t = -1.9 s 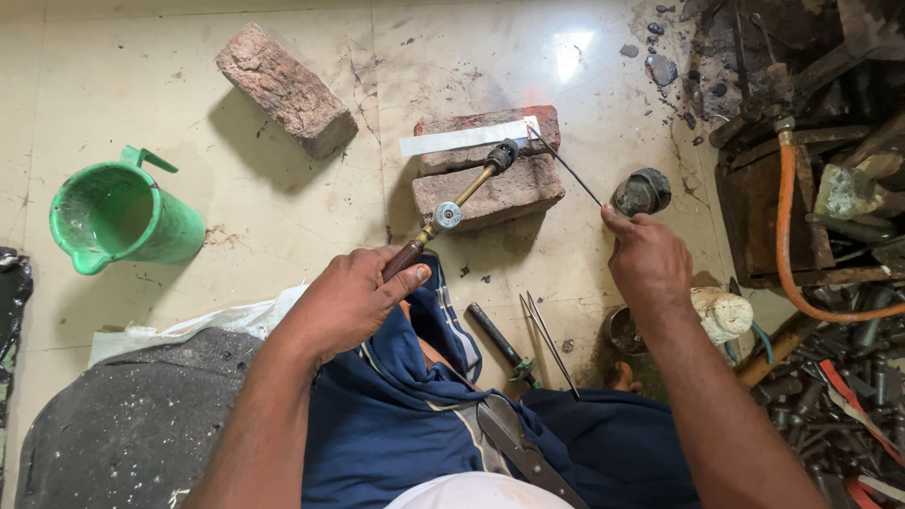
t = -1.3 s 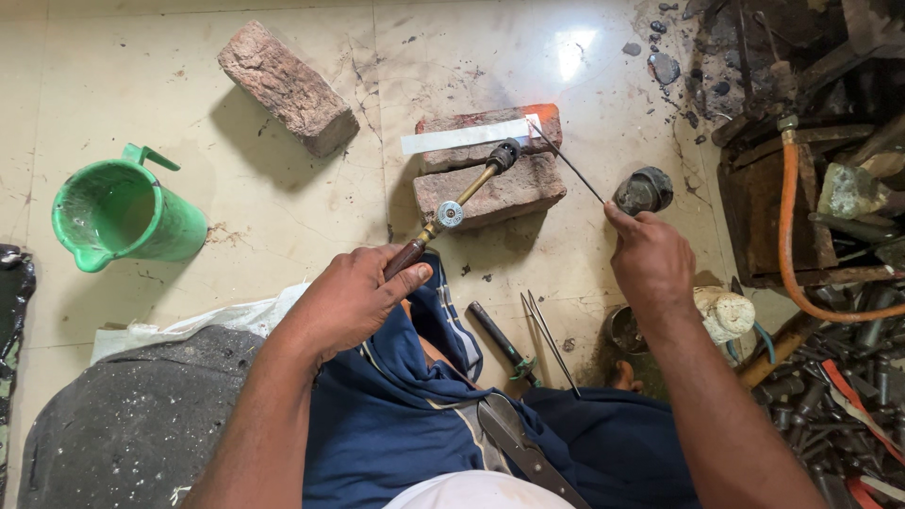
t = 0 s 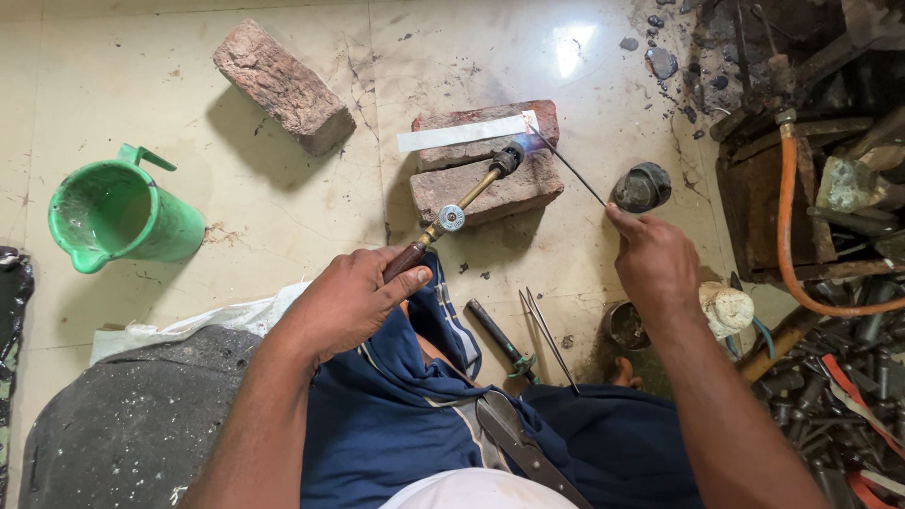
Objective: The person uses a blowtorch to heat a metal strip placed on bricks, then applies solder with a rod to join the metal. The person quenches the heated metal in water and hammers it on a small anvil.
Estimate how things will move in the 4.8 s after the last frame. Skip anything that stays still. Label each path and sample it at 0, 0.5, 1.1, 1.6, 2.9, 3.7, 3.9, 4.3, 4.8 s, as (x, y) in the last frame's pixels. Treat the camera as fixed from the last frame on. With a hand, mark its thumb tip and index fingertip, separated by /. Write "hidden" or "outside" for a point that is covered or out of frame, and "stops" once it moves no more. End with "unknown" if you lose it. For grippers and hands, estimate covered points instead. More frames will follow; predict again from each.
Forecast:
left hand: (425, 273)/(411, 284) (427, 270)/(416, 275) (425, 271)/(415, 274) (426, 269)/(416, 269) stops

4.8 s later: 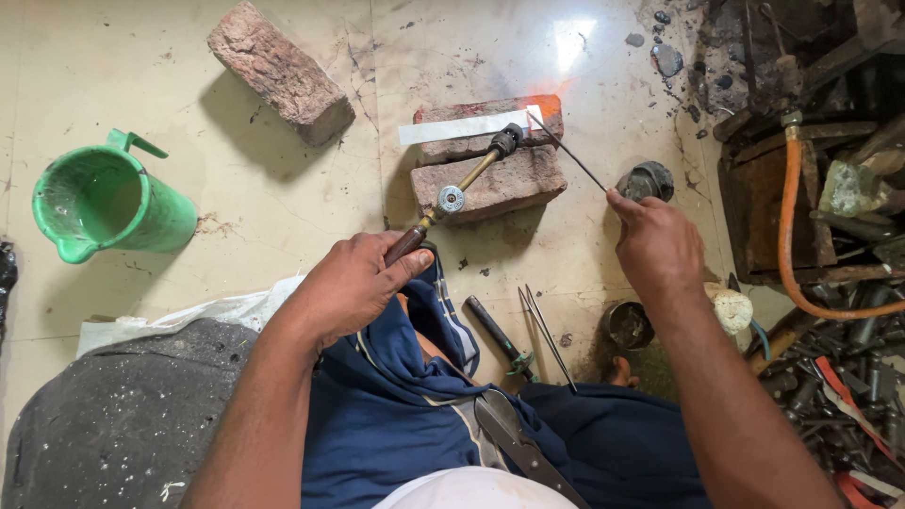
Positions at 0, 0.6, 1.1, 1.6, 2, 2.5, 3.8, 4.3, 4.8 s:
brass blowtorch: (448, 201) (448, 200) (447, 201) (447, 202) (449, 206) (446, 216) (459, 197) (390, 159) (257, 132)
thin metal rod with looped end: (585, 170) (587, 167) (585, 168) (588, 173) (588, 176) (599, 187) (513, 361) stops
left hand: (426, 258)/(413, 259) (427, 257)/(415, 258) (427, 258)/(415, 262) (427, 259)/(414, 263) (427, 264)/(413, 271) (423, 273)/(402, 283) (431, 271)/(400, 239) (379, 231)/(349, 222) (262, 180)/(241, 184)
right hand: (627, 220)/(611, 200) (626, 217)/(614, 198) (626, 218)/(613, 200) (627, 223)/(615, 205) (624, 226)/(613, 206) (635, 242)/(624, 217) (486, 294)/(497, 230) (377, 152)/(416, 166) (470, 300)/(498, 263)

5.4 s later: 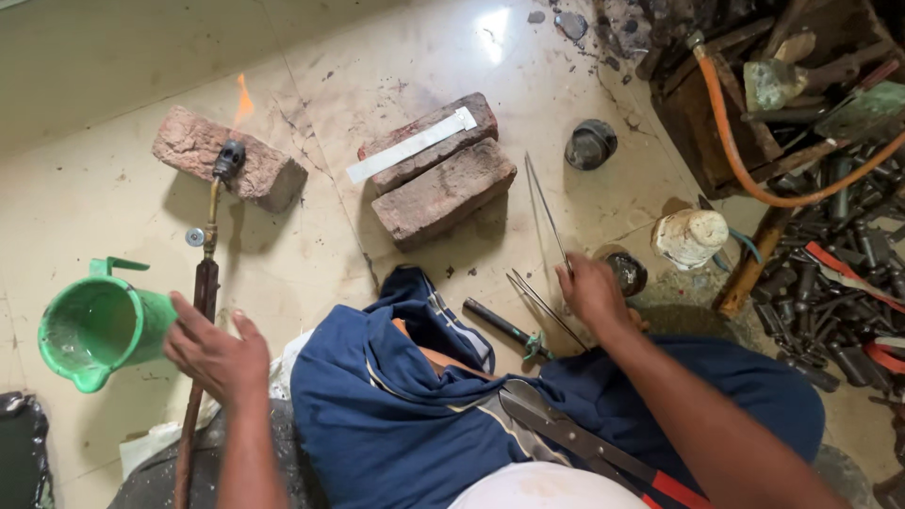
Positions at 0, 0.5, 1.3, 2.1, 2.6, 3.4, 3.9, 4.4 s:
thin metal rod with looped end: (553, 230) (536, 190) stops
flat silver metal strip: (412, 146) (412, 146) (412, 146) (412, 145) (396, 142) (386, 185) (287, 200) outside
metal tweezers: (547, 308) (538, 297) (316, 249) (342, 200) (317, 195) (315, 276) (204, 288) outside
left hand: (240, 313)/(169, 291) (320, 355)/(282, 329) (336, 250)/(343, 247) (355, 205)/(368, 212) (330, 196)/(342, 208) (336, 249)/(348, 257) (230, 287)/(241, 295) outside
right hand: (557, 269)/(564, 257) (538, 309)/(540, 299) (539, 317)/(539, 295) (583, 346)/(587, 328) (578, 344)/(580, 326) (575, 348)/(578, 326) (577, 341)/(579, 319) (564, 327)/(565, 298)

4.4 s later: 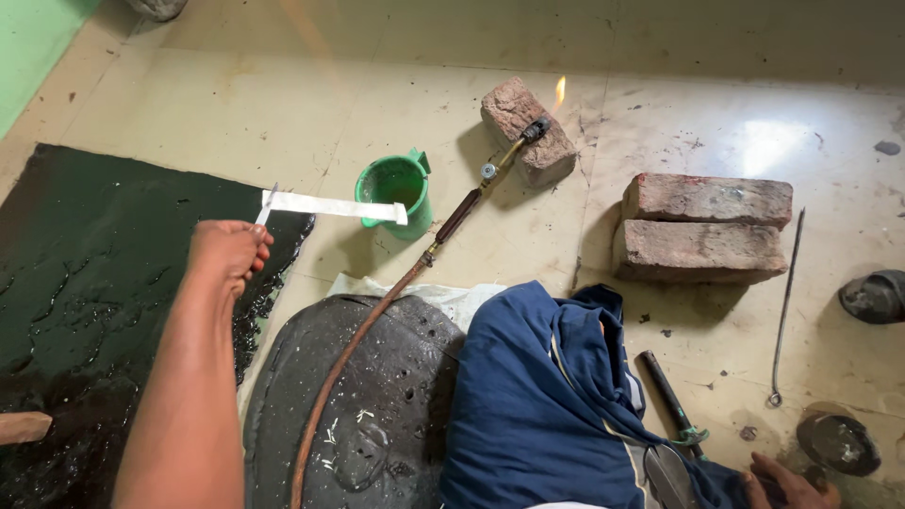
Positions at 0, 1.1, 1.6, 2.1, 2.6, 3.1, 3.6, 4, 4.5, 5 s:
flat silver metal strip: (334, 206) (380, 189) (363, 156) (505, 226) (532, 263) (516, 270) (520, 240) (366, 135) (368, 193) (372, 195)
metal tweezers: (259, 223) (346, 187) (299, 149) (454, 227) (450, 292) (445, 310) stops
left hand: (263, 226)/(271, 241) (348, 193)/(344, 199) (301, 157)/(305, 168) (455, 234)/(461, 241) (463, 287)/(459, 286) (582, 240)/(595, 237) (549, 190)/(554, 188) (328, 109)/(335, 112) (347, 163)/(346, 163) (400, 155)/(400, 170)
right hand: (728, 456)/(746, 431) (736, 480)/(756, 446) (739, 483)/(758, 454) (742, 491)/(759, 467) (734, 497)/(749, 471) (736, 506)/(751, 481) (731, 498)/(748, 473) (726, 484)/(744, 461) (733, 492)/(751, 466) (735, 503)/(751, 476)

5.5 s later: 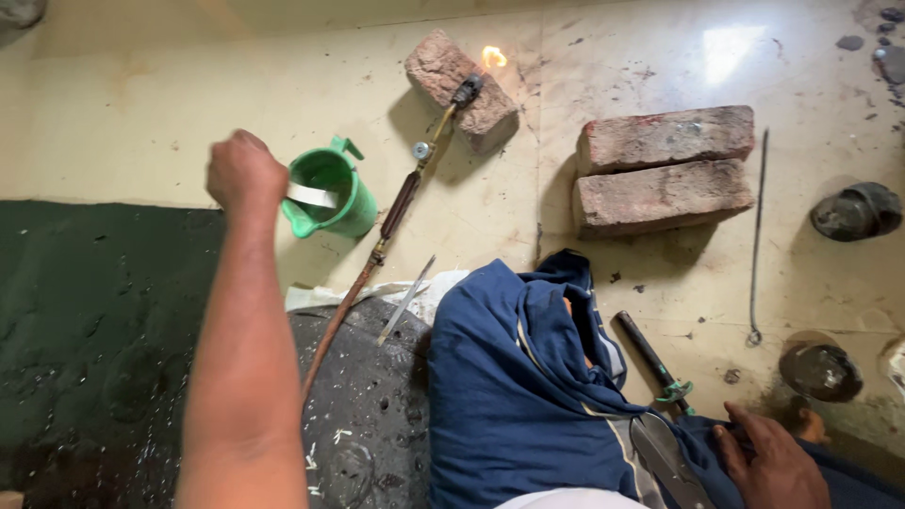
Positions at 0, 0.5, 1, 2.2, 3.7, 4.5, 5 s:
flat silver metal strip: (304, 194) hidden hidden outside hidden hidden hidden
left hand: (264, 153)/(267, 151) (284, 80)/(282, 89) outside outside (841, 383)/(825, 378) (835, 371)/(813, 379) unknown
right hand: (720, 435)/(732, 406) (728, 436)/(741, 413) outside outside outside outside outside

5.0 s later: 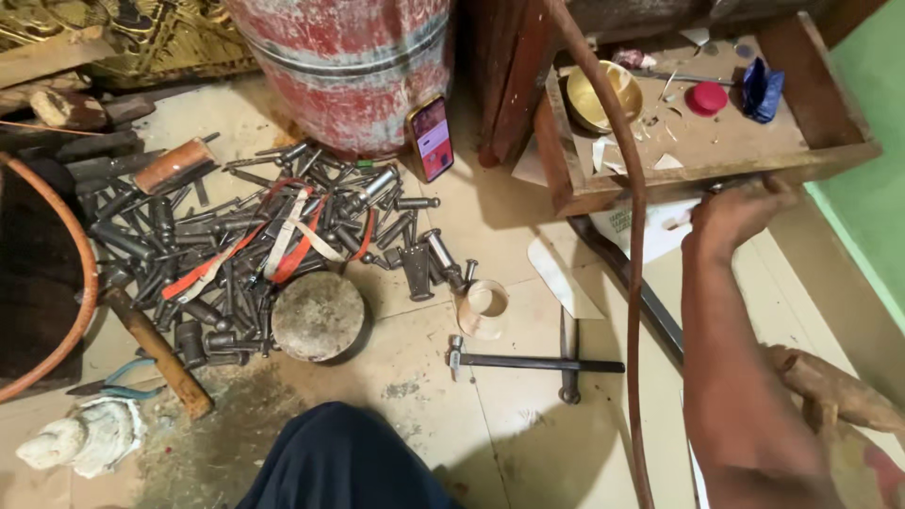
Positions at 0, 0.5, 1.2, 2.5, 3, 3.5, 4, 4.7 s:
flat silver metal strip: hidden hidden (194, 417) (330, 351) (332, 346) (330, 348) (294, 330) (288, 345)
small black-handled hammer: (536, 363) (536, 363) (532, 362) (386, 331) (403, 322) (418, 311) (432, 315) (428, 353)
wooden drawer: (703, 113) (665, 55) hidden hidden hidden hidden hidden hidden
right hand: (819, 166)/(788, 131) (654, 10)/(655, 23) (523, 374)/(510, 351) (430, 338)/(389, 311) (440, 340)/(398, 318) (454, 343)/(418, 324) (451, 333)/(439, 300) (454, 372)/(447, 342)

